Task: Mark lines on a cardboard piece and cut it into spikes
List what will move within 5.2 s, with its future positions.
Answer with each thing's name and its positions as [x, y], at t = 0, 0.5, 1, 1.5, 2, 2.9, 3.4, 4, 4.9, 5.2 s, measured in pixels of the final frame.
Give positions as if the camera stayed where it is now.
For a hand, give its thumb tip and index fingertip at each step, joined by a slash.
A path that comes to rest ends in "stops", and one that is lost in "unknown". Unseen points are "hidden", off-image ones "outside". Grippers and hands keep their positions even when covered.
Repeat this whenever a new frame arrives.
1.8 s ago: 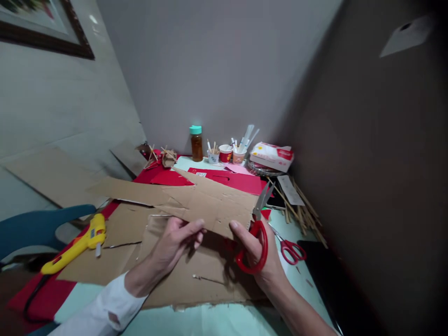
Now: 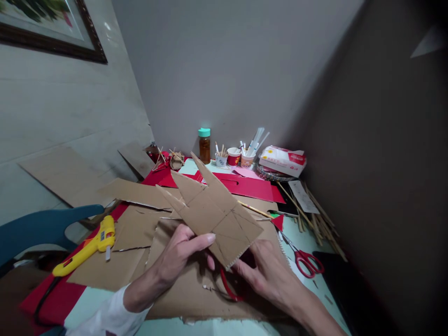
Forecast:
spiked cardboard piece with drawn lines: [214, 212] [211, 216] [210, 223] [203, 209] [209, 213] [210, 216] [209, 215] stops
large red-handled scissors: [228, 280] [239, 272] stops
smartphone: [286, 202] [286, 202] [286, 202] [286, 202] [286, 202] [283, 213] [288, 209] [339, 219] [280, 213] [277, 221]
left hand: [216, 236]/[220, 259] [217, 240]/[213, 283] [218, 245]/[216, 283] [214, 232]/[213, 266] [219, 236]/[215, 259] [222, 238]/[219, 257] [220, 237]/[222, 253] [222, 238]/[219, 256] [219, 239]/[221, 256] [221, 237]/[222, 262]
right hand: [228, 256]/[216, 251] [254, 199]/[248, 189] [199, 168]/[199, 188] [291, 194]/[291, 192] [284, 214]/[288, 208] [274, 201]/[278, 196] [282, 202]/[283, 201] [337, 223]/[332, 221] [297, 211]/[262, 210] [301, 212]/[254, 211]

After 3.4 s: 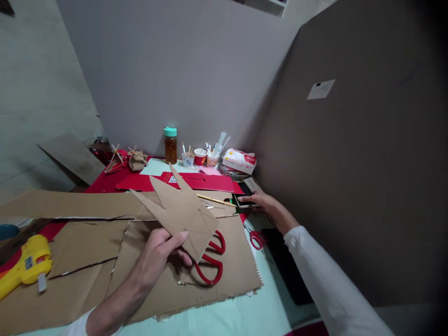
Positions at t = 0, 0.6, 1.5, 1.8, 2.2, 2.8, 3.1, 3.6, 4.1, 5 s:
large red-handled scissors: [209, 257] [209, 257] [209, 257] [209, 257] [209, 257] [209, 257] [209, 257] [209, 257] [209, 257] [200, 260]
smartphone: [244, 201] [275, 203] [240, 202] [238, 208] [240, 208] [260, 199] [255, 194] [249, 188] stops
left hand: [192, 232]/[193, 246] [193, 232]/[191, 250] [190, 234]/[192, 250] [193, 232]/[194, 254] [192, 231]/[193, 258] [192, 233]/[192, 257] [193, 233]/[189, 257] [193, 232]/[193, 250] [188, 231]/[190, 253] unknown
right hand: [240, 195]/[241, 195] [275, 206]/[272, 205] [251, 201]/[226, 203] [253, 201]/[221, 204] [261, 199]/[221, 205] [262, 191]/[251, 191] unknown

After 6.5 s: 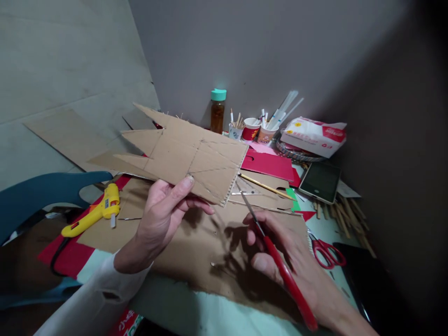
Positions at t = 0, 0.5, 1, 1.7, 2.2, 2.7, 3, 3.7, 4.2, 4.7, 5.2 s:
spiked cardboard piece with drawn lines: [183, 154] [192, 159] [192, 157] [195, 159] [196, 160] [196, 160] [197, 160] [197, 159] [194, 158] [188, 158] [188, 162]
large red-handled scissors: [273, 252] [263, 256] [261, 256] [261, 251] [257, 248] [257, 249] [257, 249] [254, 249] [250, 248] [242, 248] [249, 250]
left hand: [200, 179]/[202, 180] [212, 185]/[215, 193] [212, 185]/[218, 194] [214, 188]/[221, 203] [219, 189]/[224, 205] [217, 187]/[224, 206] [215, 187]/[224, 202] [215, 187]/[223, 205] [213, 188]/[220, 210] [207, 191]/[217, 214] [208, 202]/[217, 223]
right hand: [245, 250]/[246, 230] [238, 263]/[243, 247] [244, 263]/[245, 255] [240, 250]/[249, 254] [241, 239]/[248, 249] [239, 244]/[247, 251] [237, 245]/[248, 251] [236, 242]/[242, 249] [237, 243]/[238, 249] [236, 245]/[242, 254] [231, 249]/[245, 258]

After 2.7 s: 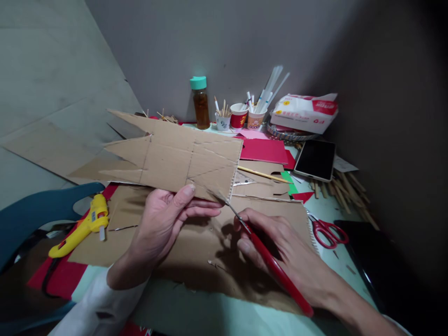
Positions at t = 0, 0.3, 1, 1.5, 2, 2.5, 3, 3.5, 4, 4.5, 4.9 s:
spiked cardboard piece with drawn lines: [173, 157] [173, 156] [173, 155] [170, 154] [165, 155] [162, 160] [173, 166] [171, 163] [173, 167] [179, 174] [185, 172]
large red-handled scissors: [255, 241] [255, 241] [251, 240] [247, 240] [239, 240] [246, 245] [250, 250] [239, 242] [245, 246] [240, 258] [237, 255]
left hand: [201, 183]/[212, 202] [199, 183]/[210, 198] [199, 183]/[210, 201] [197, 185]/[207, 207] [192, 188]/[205, 212] [193, 201]/[205, 222] [204, 206]/[216, 229] [200, 205]/[212, 231] [201, 207]/[213, 228] [205, 216]/[214, 244] [208, 218]/[213, 248]
right hand: [233, 239]/[243, 245] [230, 241]/[244, 245] [230, 237]/[238, 244] [233, 238]/[234, 244] [232, 240]/[239, 249] [227, 246]/[243, 253] [222, 260]/[240, 258] [225, 241]/[239, 255] [221, 251]/[235, 260] [209, 277]/[231, 280] [208, 265]/[238, 274]

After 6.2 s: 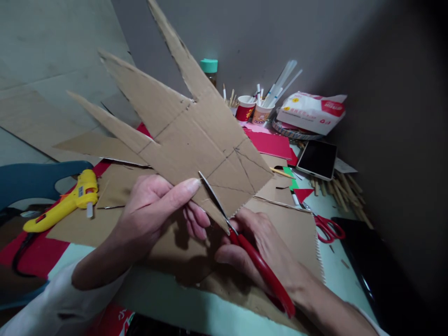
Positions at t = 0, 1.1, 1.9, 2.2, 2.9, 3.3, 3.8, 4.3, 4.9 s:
spiked cardboard piece with drawn lines: [194, 142] [199, 147] [190, 135] [204, 152] [201, 149] [204, 149] [206, 153] [213, 154] [118, 104]
large red-handled scissors: [241, 239] [241, 240] [242, 234] [242, 242] [237, 246] [237, 242] [236, 244] [240, 242] [227, 242]
left hand: [203, 183]/[211, 226] [208, 183]/[217, 232] [198, 178]/[216, 226] [204, 188]/[219, 240] [207, 189]/[213, 246] [207, 188]/[214, 243] [210, 192]/[211, 253] [225, 206]/[216, 245] [169, 163]/[157, 192]
right hand: [206, 244]/[234, 242] [200, 256]/[218, 245] [221, 250]/[238, 247] [214, 269]/[237, 265] [200, 259]/[238, 263] [203, 253]/[208, 254] [201, 250]/[201, 257] [200, 236]/[203, 256] [200, 268]/[212, 251]

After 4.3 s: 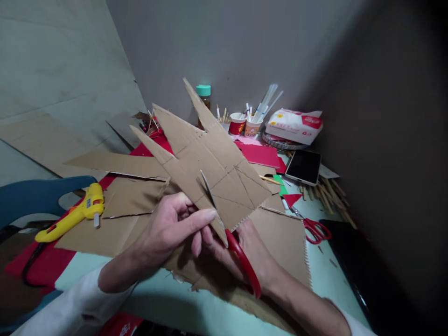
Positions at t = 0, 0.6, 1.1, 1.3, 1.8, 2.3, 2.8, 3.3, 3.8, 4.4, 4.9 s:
spiked cardboard piece with drawn lines: [205, 165] [133, 132] [131, 131] [135, 128] [171, 146] [186, 142] [199, 152] [196, 149] [191, 147] [179, 148] [186, 152]
large red-handled scissors: [231, 241] [219, 241] [242, 225] [237, 230] [240, 234] [243, 236] [243, 238] [239, 235] [230, 226] [222, 222] [222, 225]
left hand: [215, 208]/[209, 243] [169, 173]/[160, 197] [139, 164]/[141, 158] [148, 165]/[151, 155] [168, 175]/[176, 156] [182, 186]/[187, 167] [194, 195]/[196, 191] [192, 194]/[192, 188] [191, 191]/[191, 182] [191, 184]/[187, 182] [198, 193]/[197, 205]
right hand: [195, 236]/[198, 255] [195, 264]/[207, 252] [224, 245]/[223, 230] [223, 249]/[222, 235] [220, 248]/[227, 242] [217, 252]/[227, 248] [213, 254]/[213, 236] [214, 244]/[223, 242] [211, 232]/[223, 237] [208, 221]/[220, 235] [200, 234]/[202, 229]

